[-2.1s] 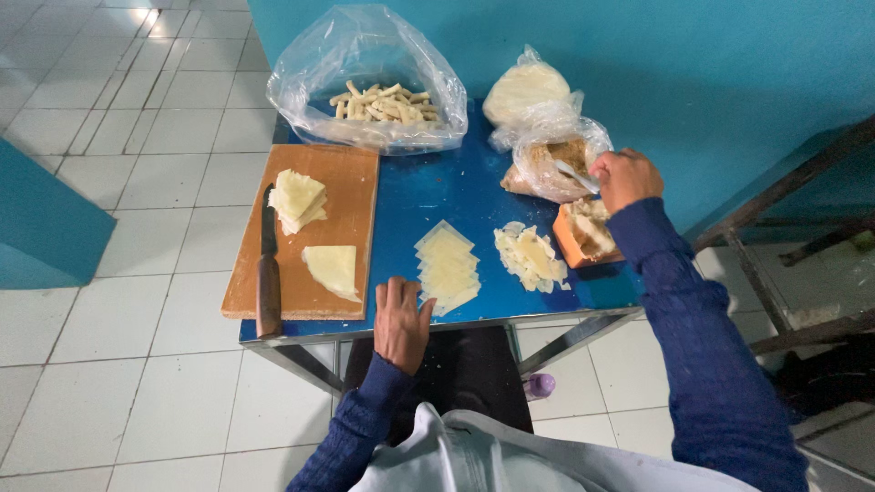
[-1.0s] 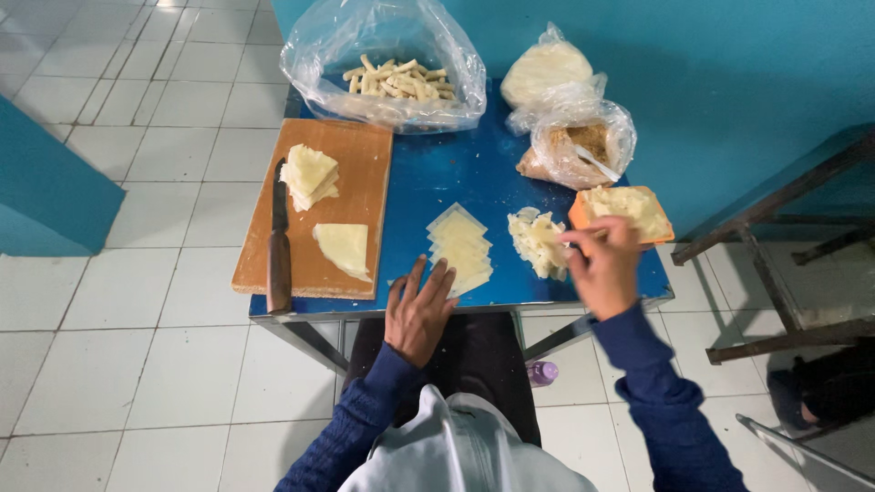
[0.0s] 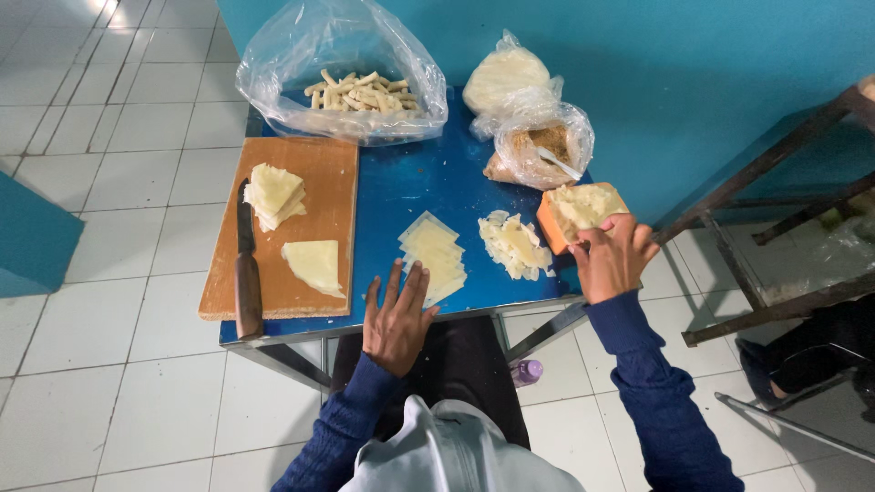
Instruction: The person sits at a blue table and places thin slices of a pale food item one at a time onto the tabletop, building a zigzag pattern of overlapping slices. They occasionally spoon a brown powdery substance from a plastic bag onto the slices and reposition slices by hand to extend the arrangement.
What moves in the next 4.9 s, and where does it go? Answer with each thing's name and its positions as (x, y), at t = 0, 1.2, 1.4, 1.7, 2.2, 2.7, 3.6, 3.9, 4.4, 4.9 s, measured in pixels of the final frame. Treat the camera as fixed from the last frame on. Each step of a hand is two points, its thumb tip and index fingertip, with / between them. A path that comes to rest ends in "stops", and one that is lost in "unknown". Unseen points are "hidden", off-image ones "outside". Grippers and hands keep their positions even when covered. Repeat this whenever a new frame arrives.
white plastic spoon: (558, 163) (558, 163) (558, 163) (558, 163) (558, 163) (558, 163) (559, 156) (556, 151) (556, 150) (580, 148)
left hand: (435, 308)/(424, 271) (439, 296)/(416, 258) (437, 297)/(416, 258) (452, 302)/(420, 258) (449, 293)/(418, 259) (443, 280)/(420, 250) (421, 297)/(404, 287) (416, 295)/(402, 287) (414, 294)/(407, 288) (420, 299)/(406, 290)
right hand: (574, 253)/(580, 241) (480, 280)/(442, 261) (495, 273)/(450, 255) (485, 269)/(435, 259) (484, 238)/(451, 223) (466, 241)/(433, 225) (586, 154)/(589, 155) (568, 148)/(570, 149) (565, 148)/(559, 144) (612, 149)/(608, 142)

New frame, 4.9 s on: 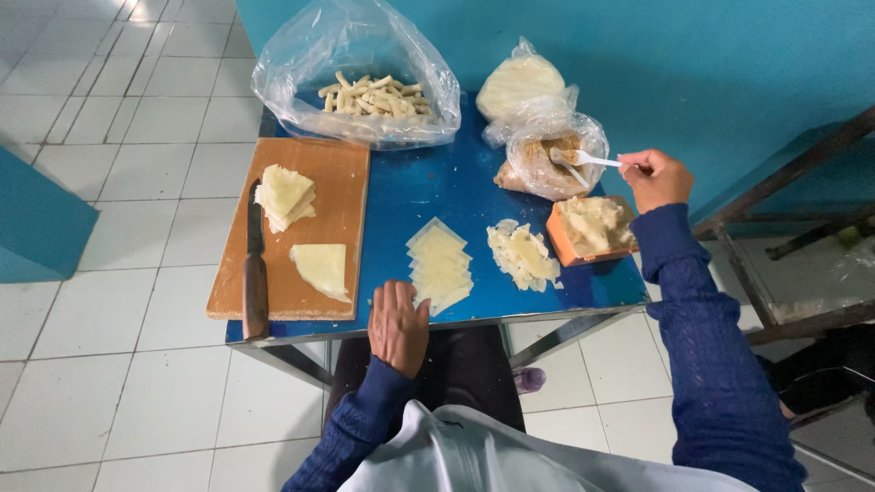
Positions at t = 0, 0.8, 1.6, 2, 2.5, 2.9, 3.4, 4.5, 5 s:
white plastic spoon: (592, 160) (595, 167) (466, 286) (468, 292) (572, 165) (573, 172) stops
left hand: (425, 305)/(411, 295) (423, 307)/(411, 302) (431, 300)/(423, 298) (446, 317)/(432, 293) (440, 309)/(438, 289) (438, 305)/(437, 290) (439, 306)/(442, 293) (436, 294)/(442, 287) (440, 293)/(443, 288)
right hand: (625, 161)/(621, 154) (631, 174)/(627, 165) (504, 279)/(500, 275) (514, 292)/(504, 290) (588, 171)/(588, 163) (475, 302)/(469, 286) (478, 298)/(463, 286) (454, 291)/(457, 286) (450, 293)/(455, 287)

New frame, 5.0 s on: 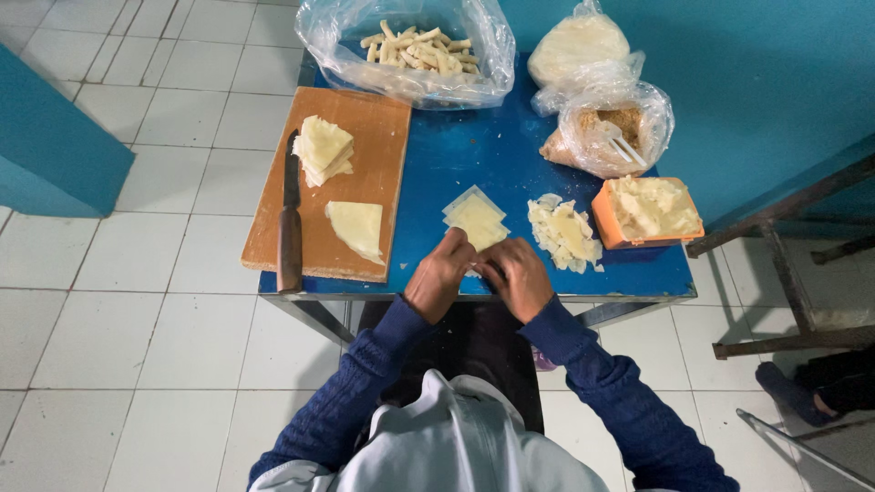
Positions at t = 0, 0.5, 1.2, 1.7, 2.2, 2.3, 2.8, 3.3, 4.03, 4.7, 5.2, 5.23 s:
white plastic spoon: (628, 148) (628, 148) (628, 148) (628, 148) (628, 148) (628, 145) (629, 137) (630, 144) (528, 224) (501, 256) (624, 143) (624, 143)
thin pale pastry wrapper: (473, 269) (472, 267) (476, 246) (496, 214) hidden hidden hidden hidden hidden hidden hidden hidden
left hand: (470, 264)/(473, 260) (468, 260)/(470, 254) (459, 278)/(465, 260) (455, 280)/(466, 260) (461, 278)/(456, 258) (456, 274)/(440, 263) (453, 266)/(449, 264) (455, 264)/(453, 257) (458, 263)/(452, 249) (465, 263)/(460, 242) (465, 274)/(466, 245) (466, 273)/(466, 245)
right hand: (479, 265)/(484, 259) (479, 261)/(485, 255) (511, 243)/(478, 213) (501, 217)/(508, 175) (540, 64)/(534, 41) (596, 90)/(596, 84) (647, 139)/(650, 142) (648, 140)/(648, 138) (570, 233)/(565, 228) (548, 261)/(541, 255) (635, 154)/(629, 137) (614, 168)/(608, 156)

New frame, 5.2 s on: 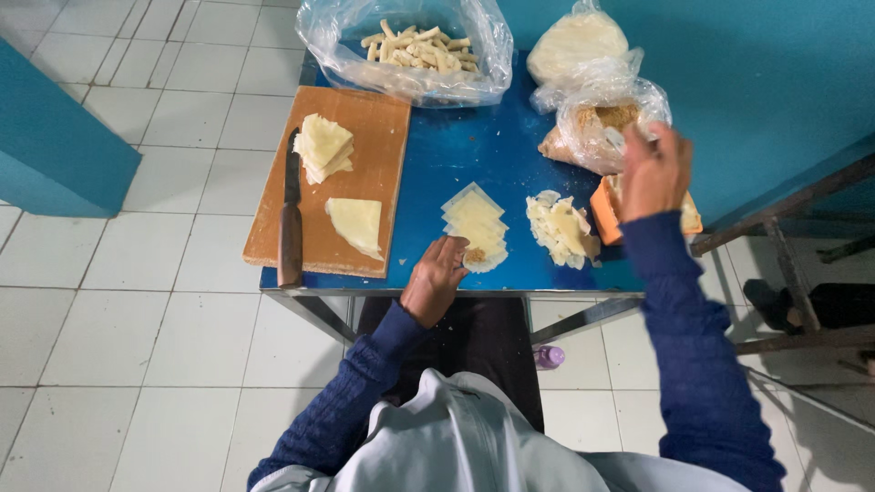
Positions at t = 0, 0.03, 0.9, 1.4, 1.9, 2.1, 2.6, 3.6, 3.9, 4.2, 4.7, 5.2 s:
thin pale pastry wrapper: (480, 253) (480, 252) (479, 256) (478, 253) (476, 251) (475, 254) (472, 255) (473, 255) (473, 250) (468, 241) (470, 226) hidden
left hand: (465, 271)/(465, 242) (465, 270)/(465, 241) (471, 276)/(471, 249) (476, 278)/(472, 254) (472, 247)/(471, 245) (472, 256)/(472, 248) (473, 247)/(471, 248) (474, 246)/(470, 244) (472, 248)/(470, 239) (464, 252)/(461, 231) (462, 255)/(447, 238) (461, 253)/(453, 246)
right hand: (634, 150)/(628, 134) (613, 165)/(607, 152) (501, 254)/(497, 240) (497, 250)/(497, 244) (489, 251)/(485, 242) (487, 256)/(483, 245) (482, 257)/(488, 246) (481, 251)/(485, 243) (494, 254)/(480, 235) (494, 253)/(481, 231) (480, 237)/(466, 196) (504, 58)/(505, 28)

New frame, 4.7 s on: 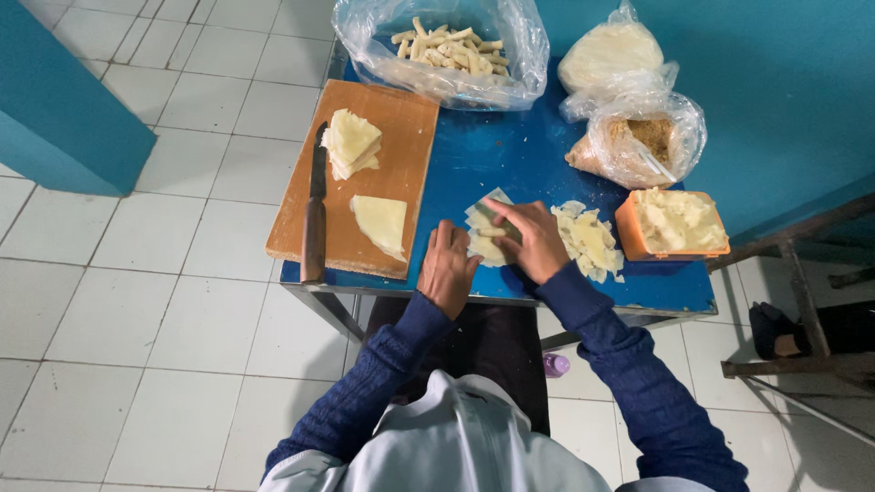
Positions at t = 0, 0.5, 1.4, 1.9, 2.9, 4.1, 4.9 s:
white plastic spoon: (655, 163) (655, 163) (660, 160) (675, 155) (517, 252) (654, 159) (654, 159)
left hand: (479, 260)/(465, 242) (478, 258)/(471, 251) (474, 252)/(473, 247) (473, 253)/(472, 246) (482, 249)/(478, 236) (492, 271)/(491, 240) (507, 270)/(505, 236)
right hand: (498, 242)/(488, 201) (538, 65)/(541, 34) (677, 163)/(674, 162) (701, 169)/(693, 167) (554, 257)/(554, 254) (527, 250)/(531, 248) (521, 248)/(529, 247)

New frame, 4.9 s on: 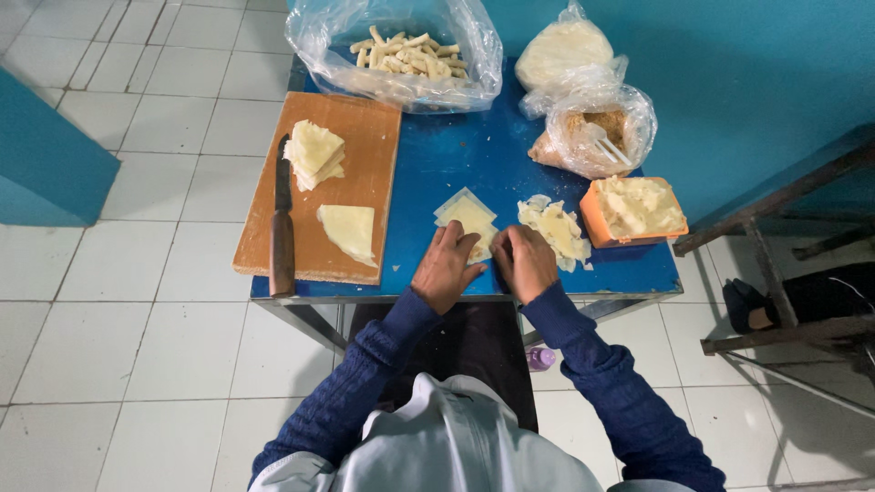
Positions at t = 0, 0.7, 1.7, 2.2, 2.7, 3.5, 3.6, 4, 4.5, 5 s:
thin pale pastry wrapper: (474, 246) (472, 248) (468, 248) (466, 251) (467, 247) (465, 220) (475, 191) hidden hidden hidden
left hand: (483, 268)/(478, 235) (475, 269)/(467, 234) (463, 238)/(462, 238) (461, 242)/(460, 241) (460, 237)/(457, 237) (443, 269)/(457, 245) (448, 267)/(458, 244) (444, 268)/(434, 238) (439, 250)/(446, 244) (552, 247)/(542, 237)
right hand: (495, 245)/(503, 243) (490, 256)/(483, 235) (480, 244)/(475, 238) (474, 253)/(475, 243) (492, 252)/(472, 234) (469, 223)/(459, 183) (479, 190)/(475, 149) (562, 106)/(552, 99) (550, 229)/(554, 226) (567, 237)/(568, 231)

